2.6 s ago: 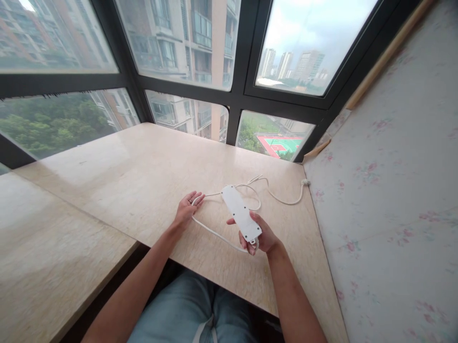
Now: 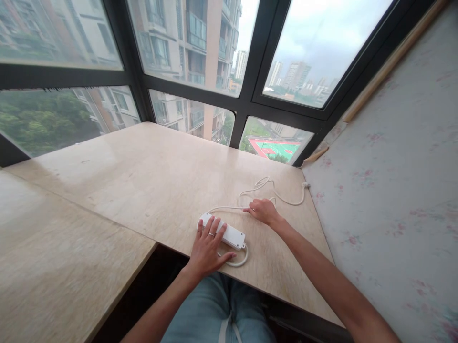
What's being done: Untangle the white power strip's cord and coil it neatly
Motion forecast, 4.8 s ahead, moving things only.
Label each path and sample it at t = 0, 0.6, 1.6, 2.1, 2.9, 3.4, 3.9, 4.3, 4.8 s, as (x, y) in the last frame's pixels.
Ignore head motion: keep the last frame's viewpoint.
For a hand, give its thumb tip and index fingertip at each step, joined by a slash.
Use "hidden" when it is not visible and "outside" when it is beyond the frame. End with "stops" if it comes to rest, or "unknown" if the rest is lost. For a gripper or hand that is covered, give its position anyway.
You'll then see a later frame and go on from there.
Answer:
white power strip with cord: (223, 232) (214, 216) (215, 214) (211, 214) (193, 201) (195, 213) (202, 221) (204, 225) (210, 221)
left hand: (234, 254)/(226, 225) (215, 215)/(214, 207) (212, 225)/(225, 207) (210, 223)/(214, 208) (204, 204)/(193, 193) (209, 202)/(195, 191) (206, 204)/(201, 194) (203, 227)/(213, 205) (211, 223)/(215, 204)
right hand: (244, 209)/(251, 212) (264, 233)/(264, 226) (248, 258)/(239, 246) (253, 255)/(250, 249) (240, 219)/(242, 224) (235, 218)/(230, 220) (240, 217)/(237, 216) (251, 219)/(249, 219) (249, 218)/(250, 218)

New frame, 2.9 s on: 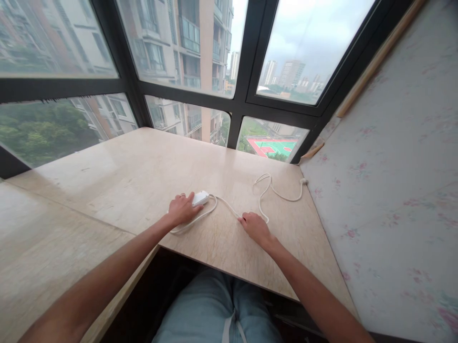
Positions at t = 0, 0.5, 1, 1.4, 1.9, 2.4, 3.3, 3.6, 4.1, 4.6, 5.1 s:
white power strip with cord: (193, 203) (195, 214) (202, 222) (204, 225) (211, 222) (218, 222) (220, 223) (218, 221) (214, 225) (210, 223) (192, 212)
left hand: (203, 205)/(193, 195) (208, 203)/(194, 193) (205, 205)/(201, 196) (204, 228)/(213, 206) (212, 224)/(215, 205) (225, 220)/(213, 210) unknown
right hand: (240, 218)/(242, 223) (235, 217)/(230, 219) (239, 216)/(237, 216) (251, 218)/(249, 218) (249, 217)/(250, 217) (246, 224)/(247, 219) (243, 226)/(243, 217) (249, 223)/(246, 219) (252, 223)/(248, 219) (256, 217)/(253, 216) (265, 206)/(269, 209)

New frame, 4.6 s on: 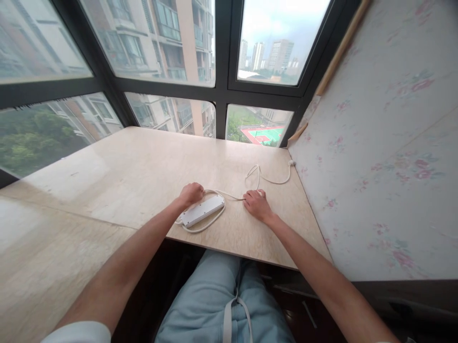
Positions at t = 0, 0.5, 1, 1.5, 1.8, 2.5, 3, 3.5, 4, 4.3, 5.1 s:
white power strip with cord: (203, 211) (185, 203) (193, 201) (209, 201) (208, 201) (209, 201) (211, 199) (211, 201) (210, 200) (209, 203) (208, 204)
left hand: (204, 192)/(201, 196) (174, 188)/(172, 190) (174, 193)/(175, 196) (193, 198)/(190, 204) (193, 203)/(200, 194) (195, 225)/(214, 202) (205, 224)/(224, 201) (221, 224)/(224, 197) (230, 212)/(221, 191) (231, 211)/(218, 192) (218, 190)/(216, 194)
right hand: (245, 201)/(243, 200) (253, 189)/(257, 192) (238, 193)/(242, 194) (238, 201)/(235, 194) (240, 200)/(235, 195) (240, 200)/(236, 195) (239, 200)/(235, 195) (239, 199)/(236, 195) (240, 198)/(237, 197) stops

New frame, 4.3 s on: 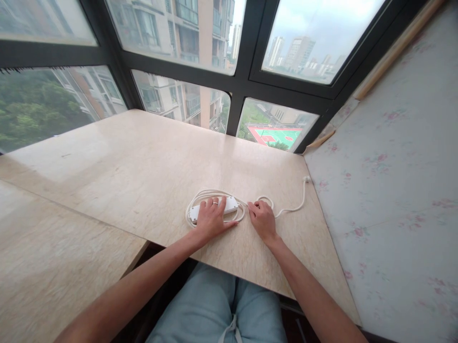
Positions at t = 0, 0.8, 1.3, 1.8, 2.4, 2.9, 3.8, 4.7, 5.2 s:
white power strip with cord: (213, 209) (213, 210) (209, 207) (203, 202) (190, 200) (189, 201) (190, 204) (190, 209) (189, 208)
left hand: (238, 223)/(226, 197) (225, 194)/(222, 198) (219, 189)/(213, 194) (203, 183)/(199, 189) (182, 183)/(181, 188) (180, 184)/(179, 187) (186, 181)/(186, 180) (215, 186)/(218, 179) unknown
right hand: (252, 207)/(247, 205) (253, 206)/(249, 204) (252, 205)/(251, 206) (256, 198)/(251, 186) (269, 198)/(276, 206) (269, 185)/(273, 193) (248, 195)/(238, 188) (241, 188)/(239, 195) (237, 196)/(236, 200)

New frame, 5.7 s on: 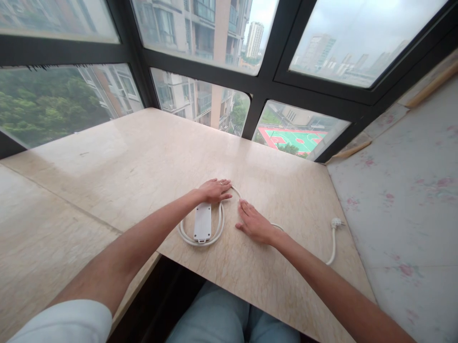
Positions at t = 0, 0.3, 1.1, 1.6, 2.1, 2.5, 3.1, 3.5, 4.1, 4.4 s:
white power strip with cord: (203, 217) (203, 218) (204, 218) (203, 216) (203, 216) (203, 215) (210, 215) (223, 207) (223, 215) (222, 215)
left hand: (232, 196)/(232, 186) (232, 196)/(233, 186) (230, 196)/(232, 186) (229, 194)/(230, 185) (221, 197)/(232, 186) (193, 205)/(220, 194) (200, 208)/(214, 196) (205, 208)/(208, 196) (221, 214)/(211, 197) (223, 193)/(224, 194)
right hand: (236, 223)/(235, 206) (230, 222)/(237, 203) (260, 245)/(257, 227) (273, 271)/(265, 253) (260, 273)/(256, 250) (271, 267)/(257, 246) (287, 253)/(278, 235) (286, 232)/(281, 226) (279, 213)/(274, 210) (267, 202)/(265, 202)

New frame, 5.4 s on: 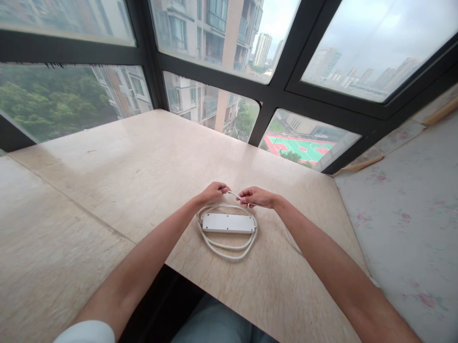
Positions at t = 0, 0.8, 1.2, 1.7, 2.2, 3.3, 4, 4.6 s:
white power strip with cord: (228, 224) (229, 224) (228, 222) (227, 223) (227, 222) (229, 222) (220, 220) (221, 226)
left hand: (228, 190)/(230, 195) (227, 190)/(229, 191) (227, 195)/(229, 197) (223, 199)/(225, 201) (226, 197)/(225, 200) (240, 231)/(249, 210) (233, 217)/(230, 202) (229, 209)/(215, 193)
right hand: (240, 203)/(238, 202) (245, 203)/(243, 201) (266, 212)/(268, 217) (271, 212)/(276, 222) (270, 214)/(270, 220) (282, 229)/(277, 221) (291, 251)/(290, 246) (289, 255)/(286, 251)

